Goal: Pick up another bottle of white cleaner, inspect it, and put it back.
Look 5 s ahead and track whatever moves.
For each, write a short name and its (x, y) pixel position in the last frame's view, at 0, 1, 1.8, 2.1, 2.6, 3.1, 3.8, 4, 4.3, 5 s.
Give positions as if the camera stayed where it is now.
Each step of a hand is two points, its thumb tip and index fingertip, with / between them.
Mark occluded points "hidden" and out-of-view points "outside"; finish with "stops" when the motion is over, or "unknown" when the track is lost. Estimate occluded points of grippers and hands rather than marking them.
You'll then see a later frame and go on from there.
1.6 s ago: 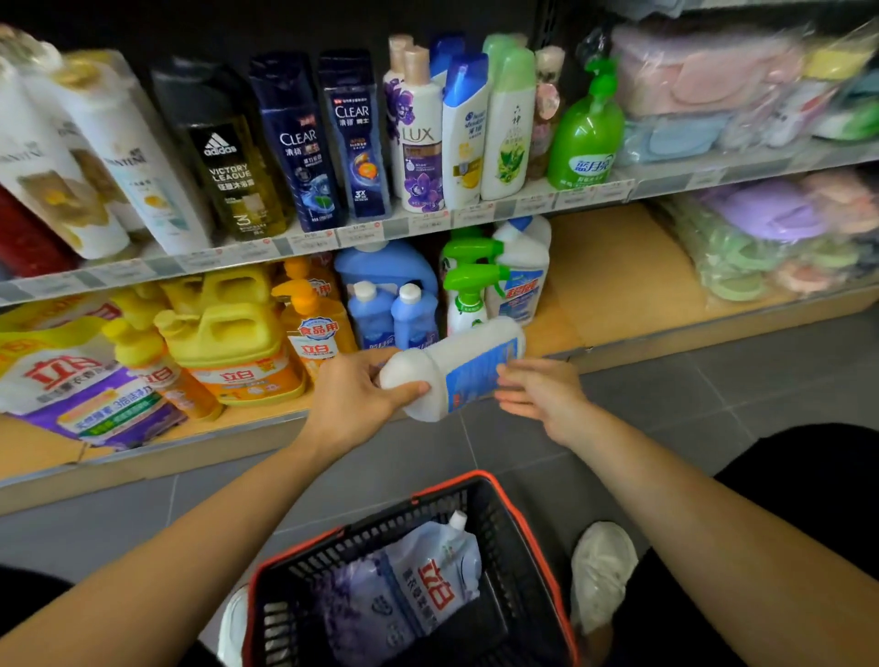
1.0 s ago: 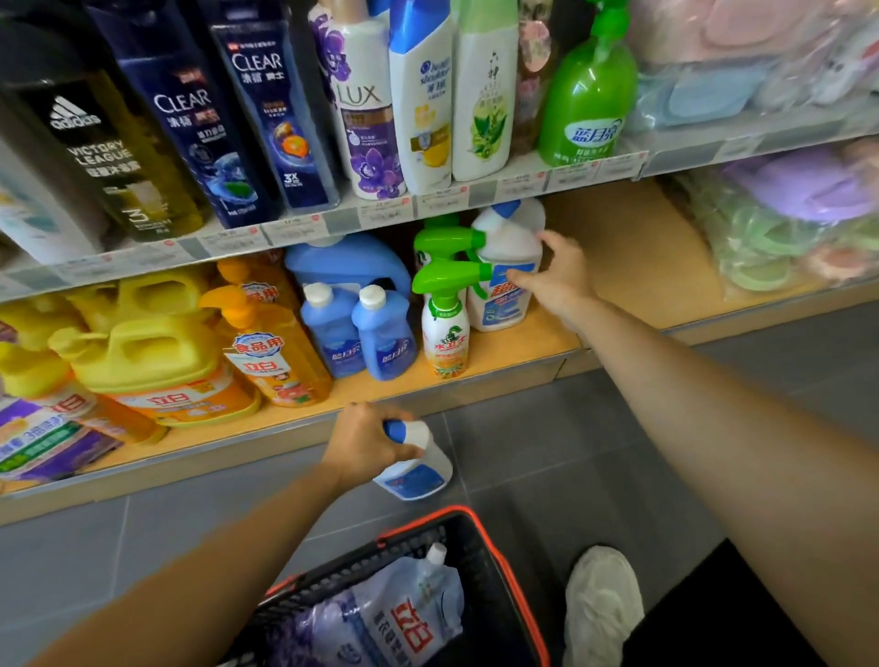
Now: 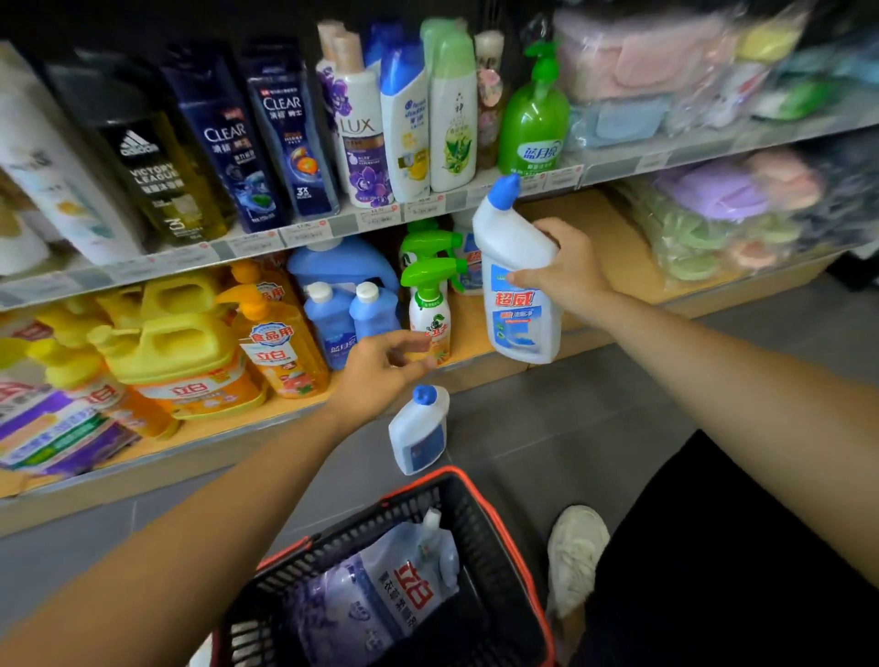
white cleaner bottle with blue cap: (519, 282) (339, 430) (359, 409) (354, 438) (359, 429) (354, 429) (325, 367) (330, 361) (337, 354) (309, 384)
left hand: (433, 360)/(430, 337) (366, 452)/(353, 381) (366, 449)/(362, 375) (377, 463)/(377, 408) (379, 462)/(376, 383) (380, 452)/(376, 397) (315, 371)/(319, 342) (324, 376)/(333, 351) (336, 375)/(330, 327) (300, 432)/(298, 344)
right hand: (508, 280)/(528, 240) (393, 389)/(391, 337) (412, 342)/(417, 358) (414, 346)/(400, 336) (418, 330)/(416, 339) (419, 335)/(417, 292) (374, 440)/(378, 383) (376, 423)/(391, 362) (382, 394)/(393, 337) (389, 415)/(382, 308)

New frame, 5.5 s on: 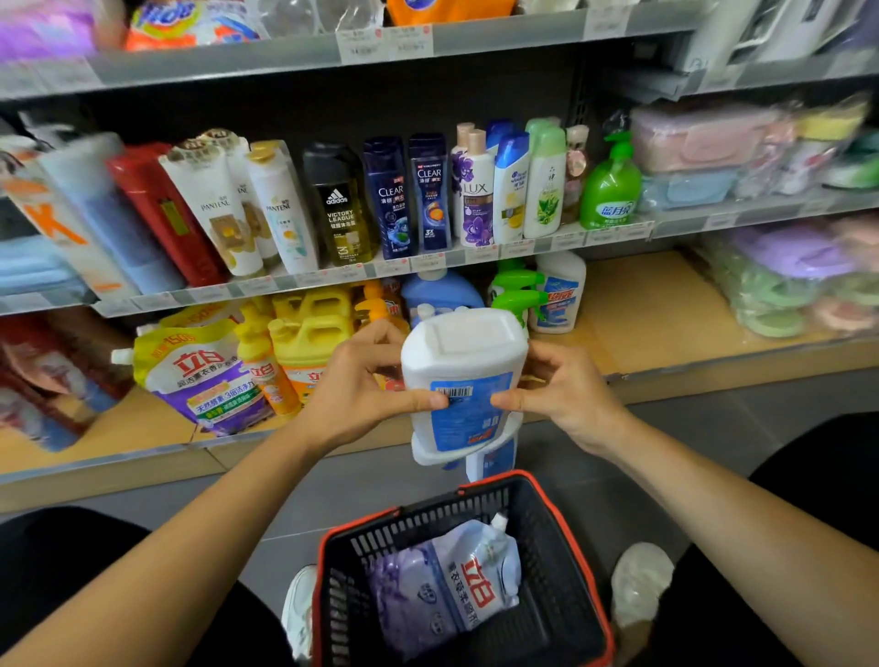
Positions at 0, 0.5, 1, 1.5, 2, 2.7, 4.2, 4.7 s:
white cleaner bottle with blue cap: (464, 385) (467, 397) (470, 401) (475, 403) (475, 409) (464, 419) (513, 362) (545, 400)
left hand: (445, 394)/(443, 366) (434, 376)/(444, 373) (413, 344)/(438, 348) (446, 385)/(455, 355) (468, 404)/(480, 363) (459, 382)/(435, 381) (462, 342)/(457, 330) (551, 366)/(541, 354)
right hand: (488, 398)/(490, 347) (482, 396)/(484, 336) (485, 404)/(484, 341) (478, 405)/(483, 343) (472, 413)/(477, 357) (465, 431)/(461, 370) (556, 376)/(557, 367) (584, 326)/(591, 321)

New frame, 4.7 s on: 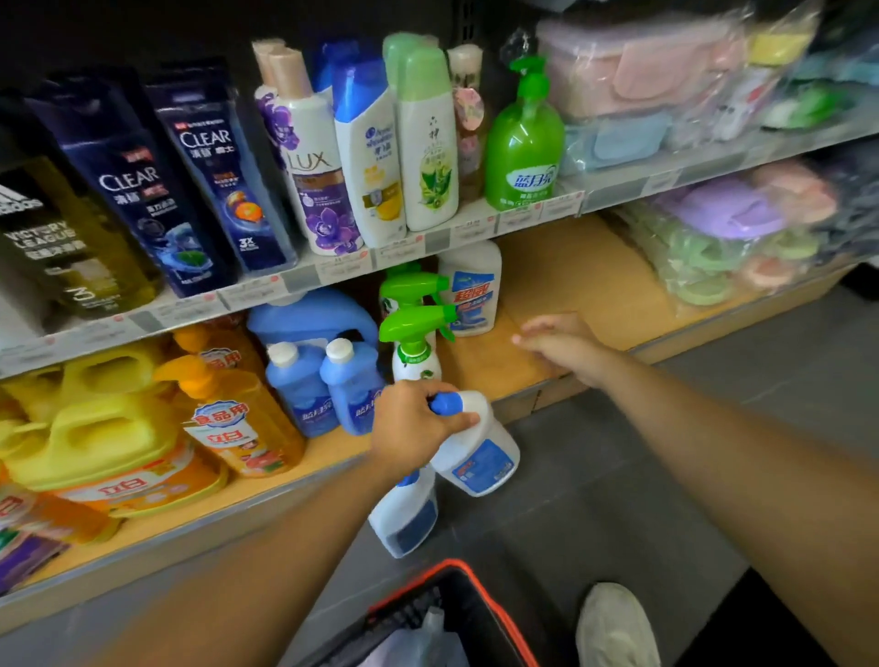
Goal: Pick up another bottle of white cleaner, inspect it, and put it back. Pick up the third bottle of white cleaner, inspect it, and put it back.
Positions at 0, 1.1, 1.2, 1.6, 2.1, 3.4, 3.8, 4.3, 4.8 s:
white cleaner bottle with blue cap: (472, 446) (476, 459) (469, 484) stops
white cleaner bottle with blue cap: (470, 289) (508, 317) (524, 330) (535, 366) (375, 522) (343, 543) (342, 528) (284, 490) (305, 501)
left hand: (473, 412)/(458, 392) (487, 422)/(481, 418) (479, 414)/(475, 415) (504, 426)/(490, 358) (378, 550)/(379, 477) (360, 582)/(343, 490) (344, 564)/(345, 503) (278, 502)/(304, 462) (294, 504)/(319, 465)
right hand: (510, 339)/(517, 327) (497, 328)/(517, 300) (508, 336)/(531, 307) (525, 355)/(539, 318) (397, 490)/(394, 435) (418, 397)/(403, 403) (427, 401)/(423, 363) (352, 561)/(353, 431) (381, 534)/(386, 438)

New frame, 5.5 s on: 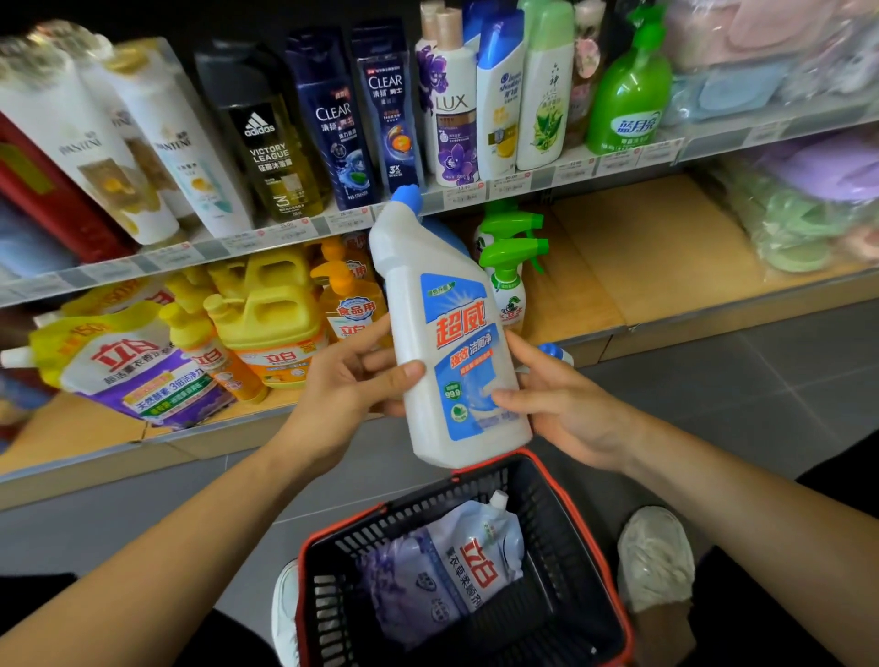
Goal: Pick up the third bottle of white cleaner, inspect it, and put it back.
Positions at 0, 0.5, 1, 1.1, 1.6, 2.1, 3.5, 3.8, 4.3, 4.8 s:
white cleaner bottle with blue cap: (453, 341) (465, 362) (431, 379) (429, 381) (413, 398) (437, 401) (402, 369) (400, 368) (421, 348) (367, 319)
left hand: (416, 370)/(414, 314) (449, 466)/(444, 343) (422, 420)/(411, 337) (420, 419)/(411, 340) (420, 422)/(406, 346) (449, 434)/(436, 359) (353, 326)/(359, 306) (412, 373)/(364, 320) (416, 377)/(389, 319) (392, 355)/(377, 329)
right hand: (487, 400)/(472, 330) (500, 365)/(479, 328) (498, 339)/(464, 379) (485, 337)/(467, 390) (464, 391)/(444, 358) (428, 405)/(430, 364) (432, 423)/(438, 349) (421, 420)/(433, 350) (443, 371)/(444, 338) (445, 443)/(445, 363)

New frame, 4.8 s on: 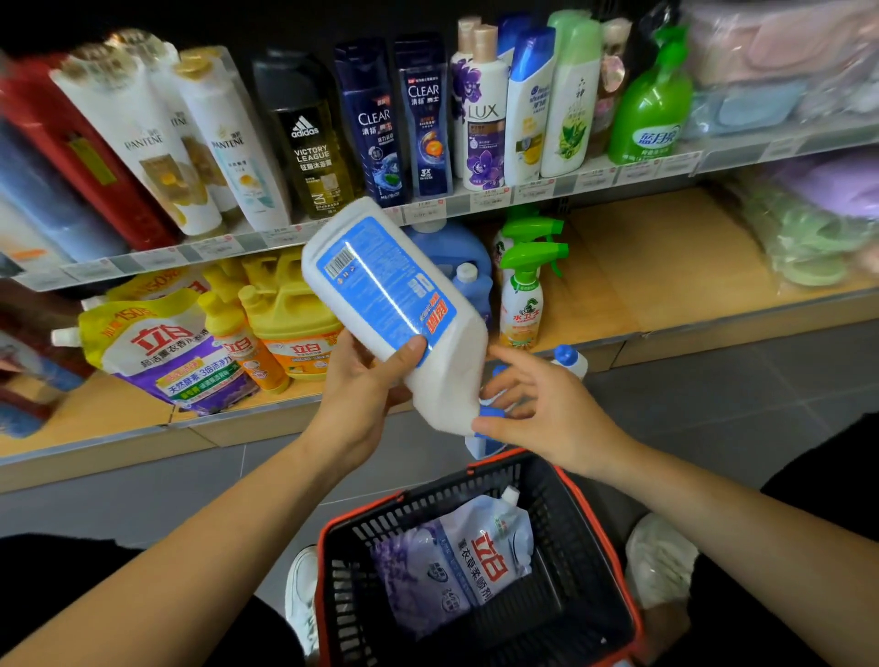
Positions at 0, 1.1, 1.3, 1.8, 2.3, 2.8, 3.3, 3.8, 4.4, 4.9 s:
white cleaner bottle with blue cap: (485, 440) (485, 440) (485, 440) (521, 393) (507, 384) (521, 389) (521, 391) (561, 368) (614, 316) (618, 284)
white cleaner bottle with blue cap: (566, 364) (566, 364) (566, 364) (566, 364) (566, 364) (592, 350) (609, 364) (728, 291) (697, 239) (650, 247)
white cleaner bottle with blue cap: (398, 309) (619, 327) (666, 288) (660, 237) (633, 243) (637, 235) stops
left hand: (423, 342)/(407, 319) (485, 400)/(480, 383) (504, 388)/(491, 359) (502, 377)/(496, 361) (477, 389)/(487, 359) (496, 384)/(474, 367) (490, 394)/(488, 376) (514, 370)/(516, 350) (544, 317)/(544, 296) (543, 293)/(539, 270)
right hand: (470, 426)/(474, 351) (589, 220)/(589, 232) (633, 188)/(636, 211) (630, 203)/(632, 205) (607, 214)/(613, 205) (575, 369)/(544, 336) (576, 381)/(584, 373) (653, 263)/(675, 283) (614, 206)/(638, 225) (606, 277)/(621, 233)

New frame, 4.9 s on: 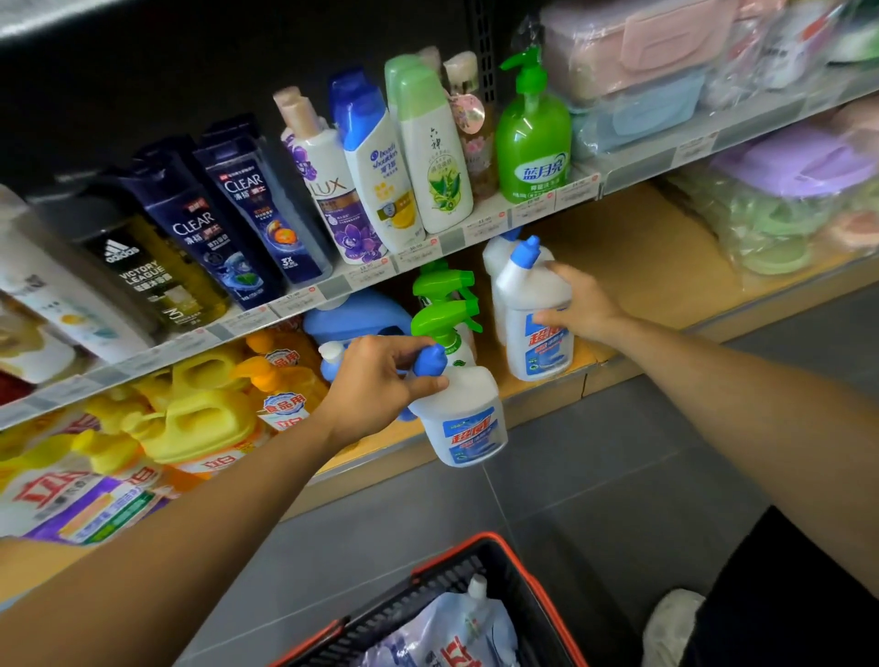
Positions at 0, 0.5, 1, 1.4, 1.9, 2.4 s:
white cleaner bottle with blue cap: (461, 413) (484, 398) (508, 388) (547, 343) (547, 317) (538, 319)
white cleaner bottle with blue cap: (534, 319) (529, 306) (532, 278) stops
white spray bottle with green trigger: (452, 342) (452, 342) (452, 342) (452, 342) (461, 363) (472, 359)
left hand: (443, 375)/(438, 345) (462, 357)/(452, 327) (495, 341)/(485, 307) (522, 311)/(506, 265) (456, 348)/(453, 302) (470, 341)/(456, 286)
right hand: (535, 321)/(544, 268) (531, 307)/(536, 268) (544, 374)/(524, 320) (550, 354)/(545, 300) (551, 324)/(551, 282) (546, 326)/(560, 298)

